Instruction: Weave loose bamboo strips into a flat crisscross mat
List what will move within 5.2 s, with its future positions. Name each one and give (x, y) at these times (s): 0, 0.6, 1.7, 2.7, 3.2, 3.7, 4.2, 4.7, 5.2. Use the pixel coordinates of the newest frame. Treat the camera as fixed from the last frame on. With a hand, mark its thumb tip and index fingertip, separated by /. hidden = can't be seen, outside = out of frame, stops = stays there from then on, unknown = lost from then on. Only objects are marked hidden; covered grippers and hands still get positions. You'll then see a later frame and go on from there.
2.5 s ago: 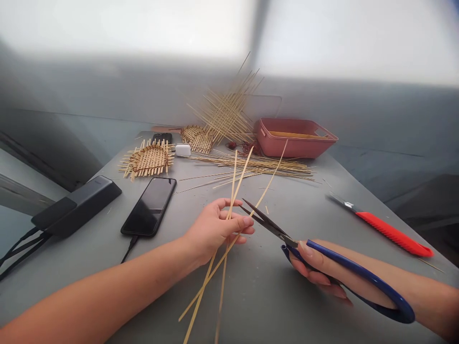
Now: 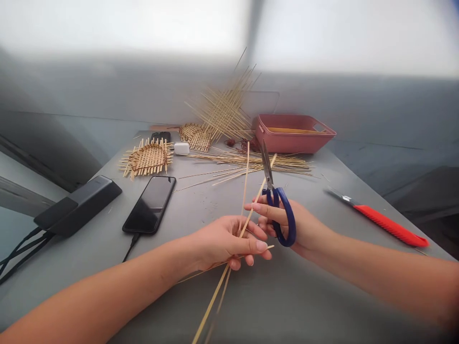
blue-handled scissors: (273, 196) (397, 145) (335, 168) (329, 261) (309, 263) (307, 268) (343, 221) (348, 210) (317, 193)
bunch of bamboo strips: (235, 244) (228, 233) (272, 218) (223, 237) (219, 245) (217, 248) (228, 235) (259, 194) (271, 220)
left hand: (274, 245)/(262, 238) (256, 211)/(249, 210) (288, 216)/(274, 215) (246, 228)/(239, 228) (244, 242)/(233, 237) (242, 247)/(233, 243) (262, 215)/(240, 214) (270, 175)/(276, 194) (277, 221)/(274, 229)
right hand: (250, 205)/(254, 206) (362, 124)/(372, 128) (300, 165)/(303, 170) (300, 222)/(301, 275) (276, 229)/(287, 275) (274, 235)/(289, 282) (334, 191)/(321, 240) (320, 195)/(316, 218) (283, 198)/(285, 207)

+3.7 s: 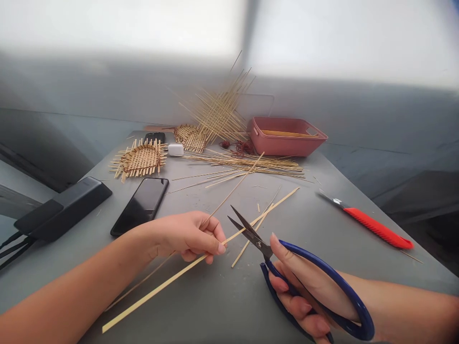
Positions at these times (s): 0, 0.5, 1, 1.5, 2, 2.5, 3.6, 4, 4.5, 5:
blue-handled scissors: (294, 272) (329, 225) (335, 215) (306, 198) (313, 255) (299, 267) (341, 209) (334, 192) (350, 218) (349, 225)
bunch of bamboo strips: (204, 253) (215, 240) (249, 197) (259, 224) (218, 228) (215, 251) (228, 226) (262, 228) (256, 211) (254, 200)
left hand: (229, 252)/(221, 247) (250, 219)/(229, 218) (260, 178)/(266, 197) (265, 225)/(262, 233) (237, 208)/(229, 213) (241, 232)/(234, 237) (250, 193)/(248, 201) (290, 223)/(273, 198) (279, 213)/(273, 205) (265, 201)/(263, 200)
right hand: (263, 239)/(277, 287) (319, 196)/(308, 244) (307, 199)/(304, 222) (271, 202)/(273, 210) (297, 212)/(283, 264) (277, 226)/(277, 285) (341, 177)/(320, 225) (325, 182)/(322, 205) (326, 224)/(359, 234) (342, 220)/(347, 215)

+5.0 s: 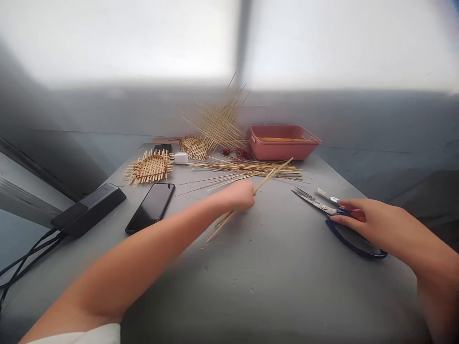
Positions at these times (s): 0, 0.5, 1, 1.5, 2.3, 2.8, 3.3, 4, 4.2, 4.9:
bunch of bamboo strips: (250, 198) (236, 166) (239, 175) (245, 173) (219, 201) (204, 177) (224, 159) (233, 216) (234, 216) (231, 218)
left hand: (259, 198)/(258, 198) (245, 172)/(251, 163) (251, 182)/(251, 191) (253, 186)/(252, 197) (222, 194)/(226, 195) (208, 175)/(213, 173) (232, 162)/(237, 164) (247, 210)/(241, 215) (246, 210)/(242, 216) (242, 214)/(242, 214)
right hand: (331, 214)/(337, 210) (258, 184)/(253, 168) (239, 181)/(228, 178) (239, 181)/(229, 182) (256, 192)/(254, 194) (238, 214)/(237, 195) unknown

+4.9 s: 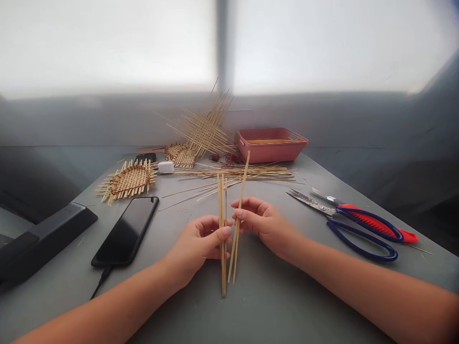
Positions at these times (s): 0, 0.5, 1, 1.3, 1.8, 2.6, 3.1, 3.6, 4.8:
bunch of bamboo strips: (223, 234) (221, 239) (226, 245) (233, 245) (234, 238) (237, 234) (238, 232) (235, 231) (226, 222)
thin bamboo strip: (226, 215) (226, 212) (279, 188) (246, 207) (255, 211) (245, 216) (249, 213) (251, 212) (260, 191)
thin bamboo strip: (240, 215) (245, 259) stops
thin bamboo strip: (234, 239) (256, 257) stops
left hand: (236, 227)/(235, 227) (235, 235)/(235, 234) (239, 242)/(239, 239) (249, 256)/(247, 250) (244, 254)/(237, 252) (246, 254)/(246, 250) (249, 264)/(259, 264) (247, 255)/(257, 255) (239, 247)/(248, 246)
right hand: (233, 211)/(231, 207) (232, 220)/(230, 222) (265, 183)/(269, 190) (229, 238)/(237, 242) (232, 237)/(237, 238) (228, 240)/(233, 246) (231, 236)/(229, 238) (231, 235)/(233, 240) (256, 187)/(255, 189)

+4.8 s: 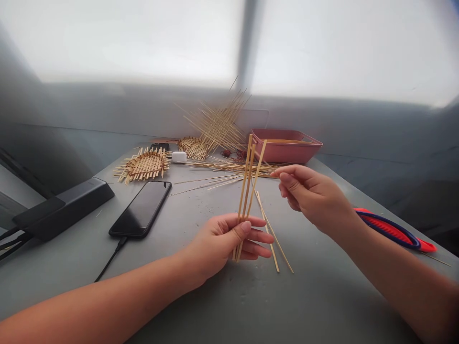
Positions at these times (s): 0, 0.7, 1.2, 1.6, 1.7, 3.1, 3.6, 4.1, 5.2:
bunch of bamboo strips: (246, 201) (241, 205) (251, 210) (237, 205) (241, 205) (237, 201) stops
thin bamboo strip: (280, 176) (274, 184) (268, 214) (256, 195) (253, 200) (235, 212) (235, 212) (236, 214) (228, 213)
thin bamboo strip: (268, 232) (268, 232) (268, 232) (268, 232) (268, 232) (268, 232) (251, 208) (266, 189) (267, 185)
left hand: (261, 221)/(265, 226) (254, 216)/(257, 224) (265, 227)/(265, 235) (250, 215)/(257, 220) (253, 218)/(259, 223) (249, 214)/(257, 218) (246, 214)/(256, 218) (250, 215)/(257, 220) (243, 214)/(252, 218)
right hand: (278, 170)/(274, 176) (272, 185)/(268, 187) (263, 208)/(254, 203) (269, 207)/(266, 209) (268, 207)/(265, 210) (261, 206)/(271, 212) (258, 208)/(265, 213) (270, 188)/(266, 186) (272, 188)/(268, 193)

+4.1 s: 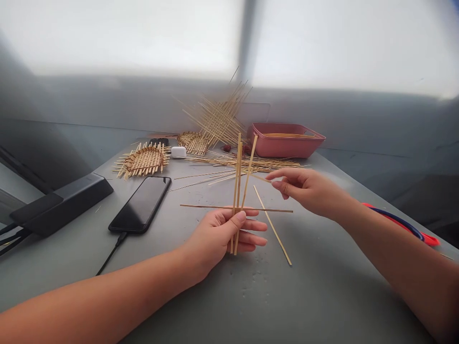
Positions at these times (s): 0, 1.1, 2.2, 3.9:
bunch of bamboo strips: (238, 196) (238, 196) (253, 210) (234, 194)
thin bamboo strip: (237, 208) (229, 207) (263, 226) (232, 204)
thin bamboo strip: (269, 182) (271, 176) (278, 176) (279, 206)
left hand: (251, 209)/(259, 214) (244, 209)/(253, 213) (261, 227)/(276, 238) (247, 207)/(257, 212)
right hand: (272, 182)/(268, 180) (274, 182)/(270, 187) (281, 178)/(275, 176) (288, 211)/(281, 213)

